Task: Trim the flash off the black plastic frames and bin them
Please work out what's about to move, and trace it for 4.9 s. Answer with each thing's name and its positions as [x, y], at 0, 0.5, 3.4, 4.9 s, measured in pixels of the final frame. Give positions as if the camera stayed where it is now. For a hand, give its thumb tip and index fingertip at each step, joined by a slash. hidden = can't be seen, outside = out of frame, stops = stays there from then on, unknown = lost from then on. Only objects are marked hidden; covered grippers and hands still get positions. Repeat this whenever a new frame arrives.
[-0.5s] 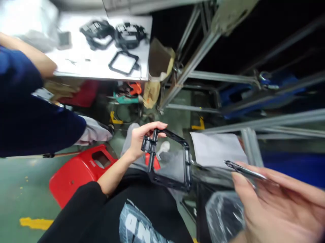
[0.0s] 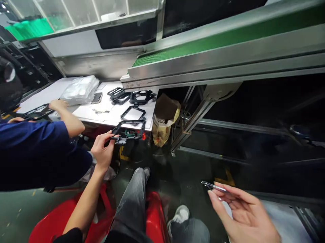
black plastic frame with hinge block: [129, 131] [133, 114] hidden hidden
small metal clipper: [214, 187] [240, 109] hidden hidden
left hand: [115, 136]/[113, 135] [123, 119]/[124, 116] unknown
right hand: [210, 191]/[222, 185] [245, 108]/[239, 119] unknown

